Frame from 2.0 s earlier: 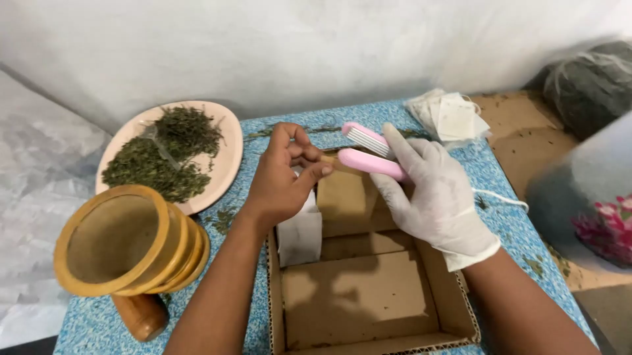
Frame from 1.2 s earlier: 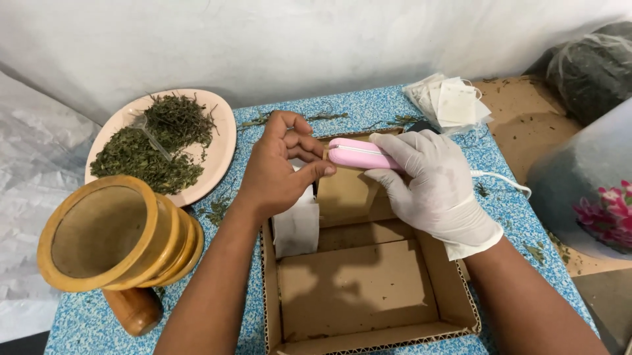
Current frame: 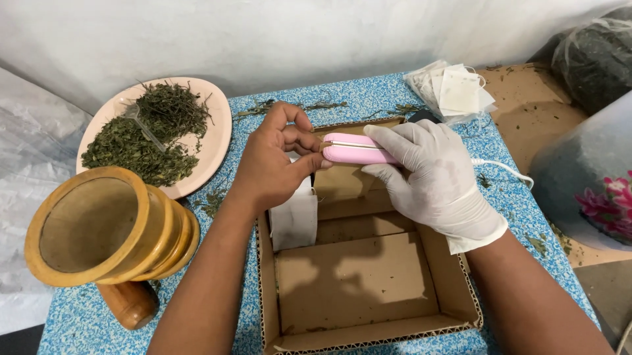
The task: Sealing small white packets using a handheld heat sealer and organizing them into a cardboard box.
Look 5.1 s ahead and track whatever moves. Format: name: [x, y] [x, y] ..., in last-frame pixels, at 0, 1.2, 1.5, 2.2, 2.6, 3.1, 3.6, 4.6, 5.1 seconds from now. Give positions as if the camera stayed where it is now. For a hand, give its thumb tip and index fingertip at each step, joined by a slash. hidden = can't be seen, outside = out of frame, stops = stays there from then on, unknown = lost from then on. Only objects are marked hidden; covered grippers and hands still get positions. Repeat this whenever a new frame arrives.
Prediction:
pink handheld heat sealer: [362, 150] [360, 159] [358, 160] [353, 146] [350, 137] stops
brown kraft paper pouch: [341, 179] [346, 192] [347, 193] [341, 187] [339, 174] stops
left hand: [331, 160]/[307, 132] [345, 178]/[331, 165] [347, 178]/[338, 160] [343, 163]/[337, 142] [342, 145]/[335, 135] [342, 172]/[335, 122] [336, 169]/[339, 129] [338, 170]/[336, 120] [337, 167]/[332, 115]
right hand: [364, 166]/[369, 129] [361, 169]/[377, 142] [360, 171]/[374, 140] [356, 158]/[362, 130] [350, 150]/[358, 130] [358, 150]/[370, 134] [360, 149]/[373, 140] [362, 143]/[373, 140] [356, 154]/[366, 127]

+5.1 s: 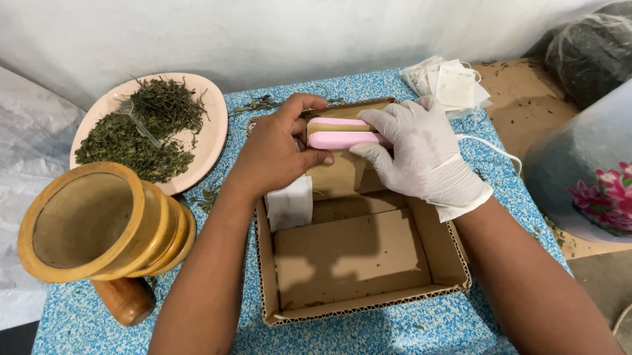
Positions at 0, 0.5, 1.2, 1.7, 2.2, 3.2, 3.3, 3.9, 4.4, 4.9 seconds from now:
left hand: [332, 161]/[327, 108] [335, 163]/[330, 114] [329, 160]/[329, 115] [328, 162]/[330, 115] [330, 164]/[331, 124] [340, 146]/[329, 145] [340, 145]/[327, 145] [339, 143]/[328, 147] [339, 150]/[332, 152] [340, 151]/[332, 151]
right hand: [352, 147]/[362, 121] [354, 146]/[363, 124] [353, 143]/[363, 124] [355, 144]/[364, 125] [355, 142]/[369, 133] [353, 145]/[370, 129] [355, 146]/[372, 131] [351, 147]/[370, 133] [352, 151]/[377, 145] [352, 151]/[374, 138]

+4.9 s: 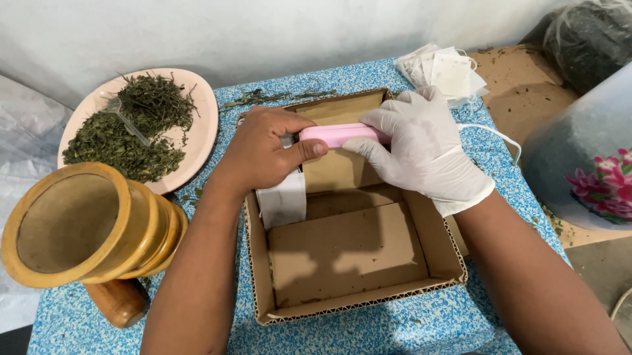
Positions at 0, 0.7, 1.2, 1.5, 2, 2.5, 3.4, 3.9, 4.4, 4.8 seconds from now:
brown kraft paper pouch: [331, 168] [334, 170] [335, 171] [338, 162] [338, 162] [338, 160] [338, 158] [335, 158] [341, 157] [345, 156]
left hand: [330, 145]/[323, 146] [335, 149]/[309, 159] [334, 160]/[315, 154] [332, 156]/[316, 154] [332, 153]/[301, 155] [344, 167]/[324, 139] [334, 161]/[327, 140] [341, 172]/[330, 123] [349, 155]/[340, 133] [339, 159]/[324, 139]
right hand: [343, 145]/[366, 131] [349, 145]/[347, 128] [346, 138]/[365, 144] [347, 139]/[372, 146] stops

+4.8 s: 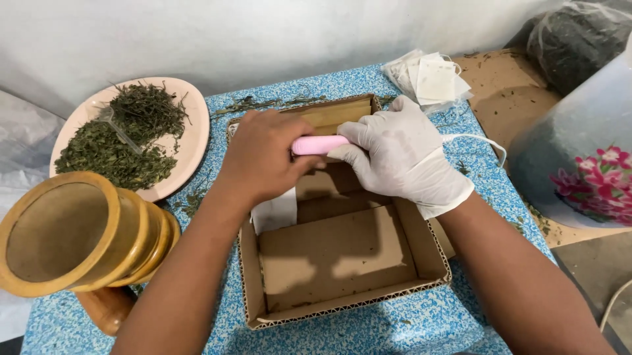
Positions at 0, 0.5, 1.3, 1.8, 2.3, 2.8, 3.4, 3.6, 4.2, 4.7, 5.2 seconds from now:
pink handheld heat sealer: [329, 145] [327, 142] [327, 145] [327, 144] [327, 143] [326, 143] [326, 138] [326, 137] [326, 136] [324, 131] [323, 128]
left hand: [325, 163]/[310, 143] [312, 166]/[304, 133] [317, 170]/[299, 151] [317, 165]/[301, 146] [315, 167]/[294, 144] [317, 165]/[293, 147] [315, 162]/[294, 144] [315, 160]/[295, 143] [306, 159]/[299, 126] [305, 160]/[296, 127] [306, 163]/[294, 128]
right hand: [330, 145]/[360, 150] [333, 145]/[342, 129] [332, 147]/[339, 133] [333, 145]/[341, 135] [335, 147]/[336, 126] [333, 148]/[334, 123] [334, 146]/[337, 120] [334, 144]/[335, 119] [335, 143]/[340, 120] [334, 140]/[334, 108] [331, 139]/[333, 105]

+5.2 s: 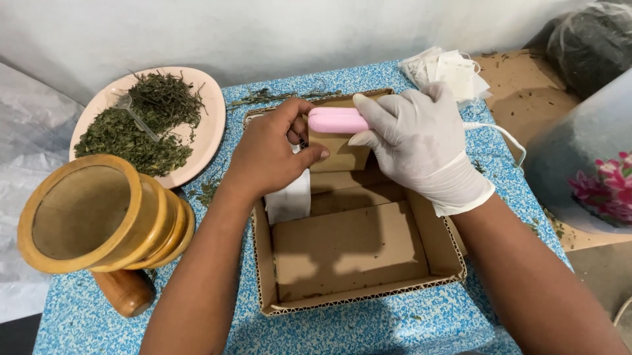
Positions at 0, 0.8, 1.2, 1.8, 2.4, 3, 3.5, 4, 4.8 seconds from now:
pink handheld heat sealer: [345, 120] [346, 121] [344, 120] [369, 105] [412, 152] [373, 104] [356, 118] [353, 111] [356, 97]
brown kraft paper pouch: [340, 150] [342, 150] [339, 149] [345, 144] [345, 144] [345, 144] [336, 141] [337, 145] [349, 138]
left hand: [325, 155]/[315, 120] [320, 145]/[311, 119] [321, 139]/[311, 117] [317, 117]/[293, 91] [382, 172]/[373, 127] [314, 130]/[308, 95] [315, 133]/[300, 105] [329, 146]/[307, 99] [346, 119]/[312, 106]
right hand: [352, 132]/[357, 97] [350, 132]/[354, 100] [348, 136]/[354, 97] [368, 136]/[378, 78] [414, 180]/[419, 124] [382, 122]/[380, 80] [359, 131]/[356, 102] [357, 117]/[355, 105] [359, 111]/[369, 91]

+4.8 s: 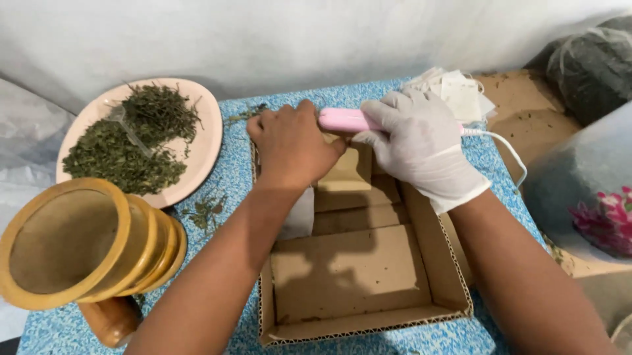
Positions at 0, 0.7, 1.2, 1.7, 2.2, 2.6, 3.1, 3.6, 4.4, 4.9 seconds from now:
pink handheld heat sealer: [355, 120] [366, 145] [365, 154] [359, 151] [356, 155] [355, 154] [355, 156] stops
brown kraft paper pouch: [348, 162] [343, 178] [341, 184] [337, 183] [335, 183] [336, 185] [334, 186] [338, 186] [343, 192] [344, 192]
left hand: [345, 141]/[311, 127] [336, 162]/[321, 164] [337, 167]/[309, 149] [333, 166]/[307, 143] [333, 172]/[308, 142] [333, 169]/[308, 140] [335, 169]/[306, 141] [349, 183]/[332, 132] [342, 170]/[333, 153] [344, 168]/[334, 155]
right hand: [359, 135]/[369, 115] [372, 162]/[377, 130] [367, 169]/[373, 138] [361, 164]/[369, 137] [358, 166]/[365, 141] [357, 168]/[364, 139] [358, 175]/[362, 149] [358, 169]/[359, 146] [351, 164]/[370, 171] [356, 165]/[366, 158]

